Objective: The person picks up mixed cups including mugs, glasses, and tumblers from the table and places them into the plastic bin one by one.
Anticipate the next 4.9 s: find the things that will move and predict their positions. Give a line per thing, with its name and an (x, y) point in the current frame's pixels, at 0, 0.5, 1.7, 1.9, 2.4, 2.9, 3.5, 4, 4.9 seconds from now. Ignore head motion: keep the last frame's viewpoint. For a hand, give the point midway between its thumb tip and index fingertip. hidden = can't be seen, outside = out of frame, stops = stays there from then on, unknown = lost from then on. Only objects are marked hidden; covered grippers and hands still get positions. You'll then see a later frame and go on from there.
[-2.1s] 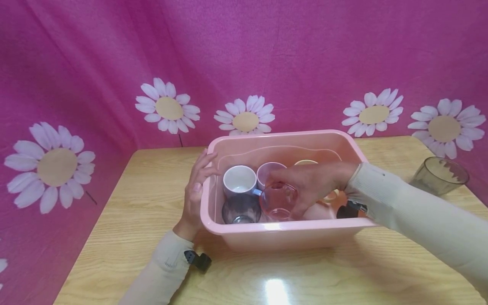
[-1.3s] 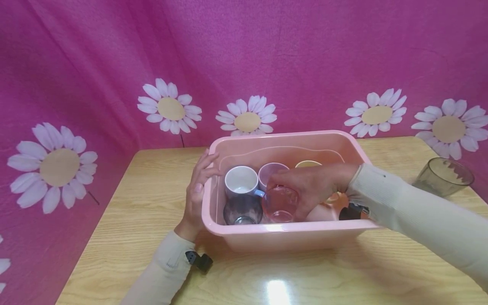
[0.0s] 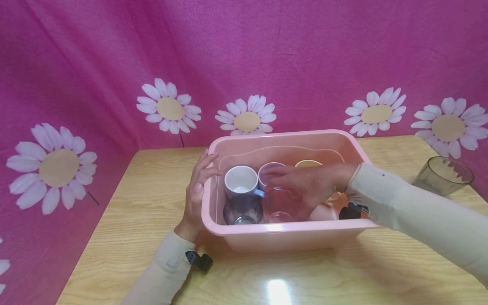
right hand: (280, 206) (280, 206) (278, 205) (277, 203) (276, 201) (277, 194) (279, 167) (285, 146) (308, 122)

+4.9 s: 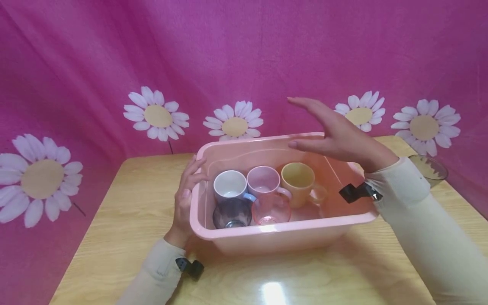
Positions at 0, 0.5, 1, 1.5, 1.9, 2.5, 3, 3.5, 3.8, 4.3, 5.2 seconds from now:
right hand: (291, 125) (301, 122) (317, 114) (332, 115) (339, 122) (356, 130) (372, 134) (386, 134) (402, 133) (424, 134) (437, 141)

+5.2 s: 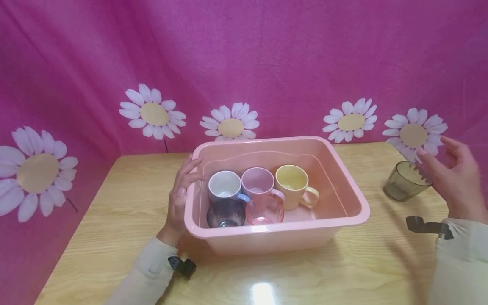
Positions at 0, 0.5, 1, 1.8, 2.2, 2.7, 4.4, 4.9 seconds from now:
right hand: (425, 148) (423, 152) (418, 155) (407, 161) (407, 163) (407, 166) (403, 170) (403, 169)

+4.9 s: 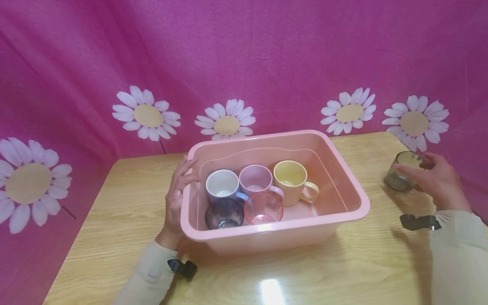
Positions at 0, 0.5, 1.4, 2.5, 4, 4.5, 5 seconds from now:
smoky brown glass tumbler: (405, 171) (406, 166) (408, 155) (407, 148) (399, 139) (398, 136) (396, 136)
right hand: (404, 159) (401, 155) (406, 144) (407, 139) (397, 134) stops

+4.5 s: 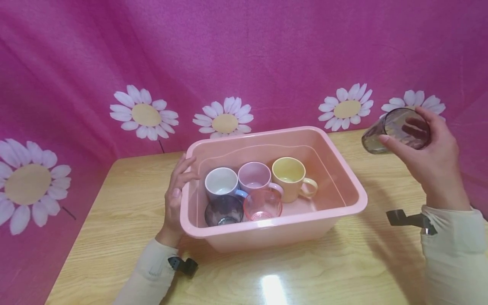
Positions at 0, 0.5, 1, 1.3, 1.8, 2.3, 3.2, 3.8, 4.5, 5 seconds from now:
smoky brown glass tumbler: (395, 131) (393, 131) (390, 129) (387, 129) (380, 132) (362, 137) (328, 153) (321, 162) (317, 171) (316, 175)
right hand: (393, 127) (392, 126) (392, 125) (390, 127) (380, 130) (364, 136) (329, 153) (317, 161) (313, 171) (310, 175)

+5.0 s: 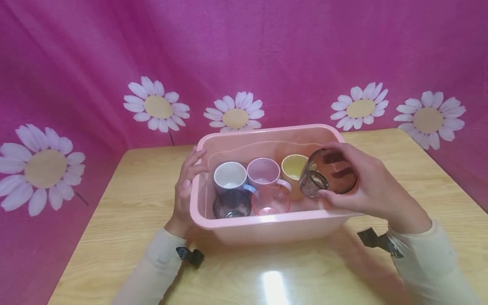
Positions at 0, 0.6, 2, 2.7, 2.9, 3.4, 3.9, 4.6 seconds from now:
smoky brown glass tumbler: (327, 174) (322, 179) (311, 185) (307, 190) (306, 191) stops
right hand: (321, 173) (314, 178) (303, 187) (300, 189) (300, 190) (302, 190) (302, 194) (301, 195)

